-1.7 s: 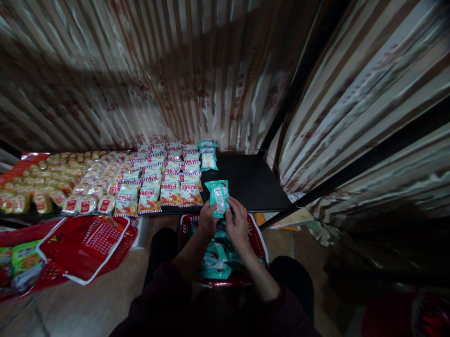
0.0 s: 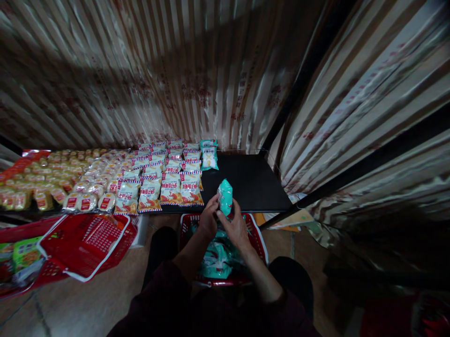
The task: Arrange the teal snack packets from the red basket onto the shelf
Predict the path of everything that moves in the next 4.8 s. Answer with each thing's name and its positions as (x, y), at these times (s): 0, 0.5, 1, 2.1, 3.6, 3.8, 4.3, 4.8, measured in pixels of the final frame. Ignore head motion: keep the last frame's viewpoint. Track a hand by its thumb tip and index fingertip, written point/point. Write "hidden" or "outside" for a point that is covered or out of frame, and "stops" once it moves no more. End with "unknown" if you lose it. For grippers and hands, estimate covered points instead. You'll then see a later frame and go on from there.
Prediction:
teal snack packet: (225, 198) (226, 197) (224, 195) (219, 175) (212, 163) stops
left hand: (218, 203)/(220, 195) (223, 210)/(224, 198) (220, 208)/(218, 193) (215, 189)/(212, 175) (214, 175)/(209, 166) (214, 172)/(208, 166) stops
right hand: (220, 211)/(231, 198) (231, 206)/(230, 201) (230, 205)/(230, 201) (225, 183)/(227, 178) (217, 172)/(219, 167) (216, 171)/(218, 165) stops

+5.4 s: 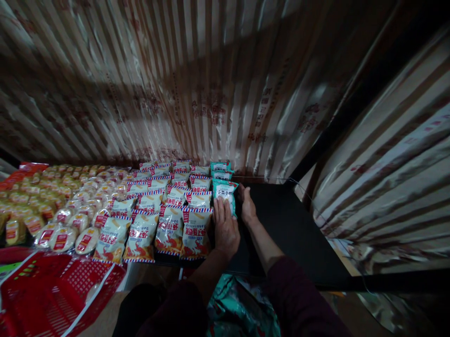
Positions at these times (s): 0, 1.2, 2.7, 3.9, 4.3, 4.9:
teal snack packet: hidden hidden hidden outside (240, 323) (236, 313)
right hand: (249, 187)/(238, 183) (247, 181)/(234, 179) outside/(226, 326) outside/(231, 310) (248, 320)/(237, 292) (248, 309)/(239, 289)

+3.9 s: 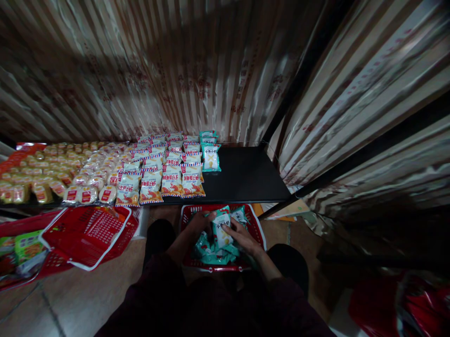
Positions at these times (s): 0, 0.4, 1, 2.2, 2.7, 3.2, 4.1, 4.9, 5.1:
teal snack packet: (222, 229) (223, 219) (221, 215) (226, 191) (224, 191) (220, 193) (232, 204) (225, 196) (227, 198)
right hand: (224, 226)/(218, 218) (227, 214)/(222, 208) (227, 209)/(223, 207) (229, 201)/(234, 188) (223, 206)/(230, 187) (217, 216)/(228, 191) (228, 180)/(226, 184) (233, 195)/(237, 184) (236, 192)/(236, 186)

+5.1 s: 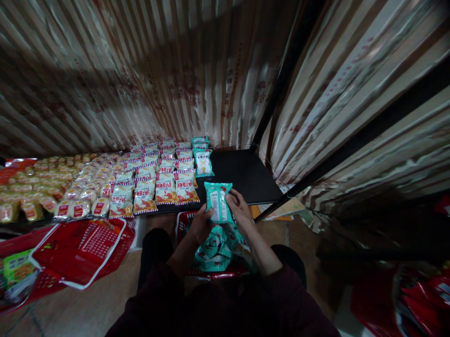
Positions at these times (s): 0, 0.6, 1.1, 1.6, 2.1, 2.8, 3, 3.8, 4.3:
teal snack packet: (219, 202) (222, 207) (216, 196) (221, 196) (220, 194) (215, 183) (214, 180) (208, 171) (206, 170)
left hand: (215, 209)/(218, 201) (217, 214)/(219, 207) (213, 204)/(214, 195) (215, 206)/(219, 197) (216, 207)/(212, 194) (212, 197)/(207, 185) (209, 194)/(206, 183) (207, 187)/(203, 177) (206, 187)/(203, 178)
right hand: (227, 196)/(228, 190) (239, 189)/(238, 186) (219, 203)/(221, 191) (219, 202)/(222, 195) (225, 198)/(228, 190) (219, 186)/(223, 179) (216, 187)/(222, 176) (212, 177)/(217, 168) (211, 178)/(214, 170)

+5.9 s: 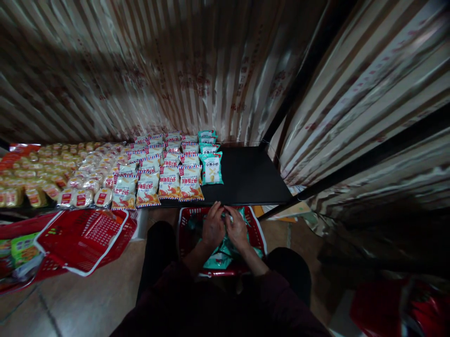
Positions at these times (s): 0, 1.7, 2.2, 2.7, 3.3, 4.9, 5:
right hand: (227, 214)/(223, 207) (218, 232)/(220, 222) (217, 235)/(220, 222) (228, 236)/(222, 223) (232, 233)/(222, 230) (235, 222)/(234, 218) (234, 222)/(231, 218)

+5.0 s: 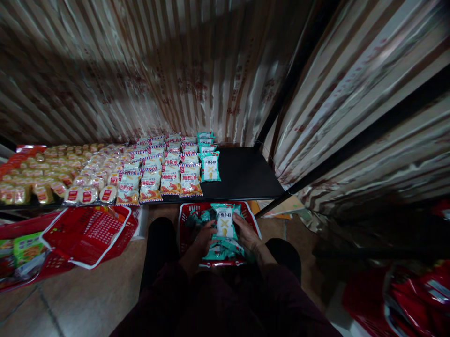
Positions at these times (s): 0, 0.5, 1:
left hand: (218, 231)/(216, 222) (222, 219)/(220, 219) (218, 212)/(217, 216)
right hand: (231, 215)/(228, 213) (228, 219)/(226, 216) (225, 228)/(225, 219)

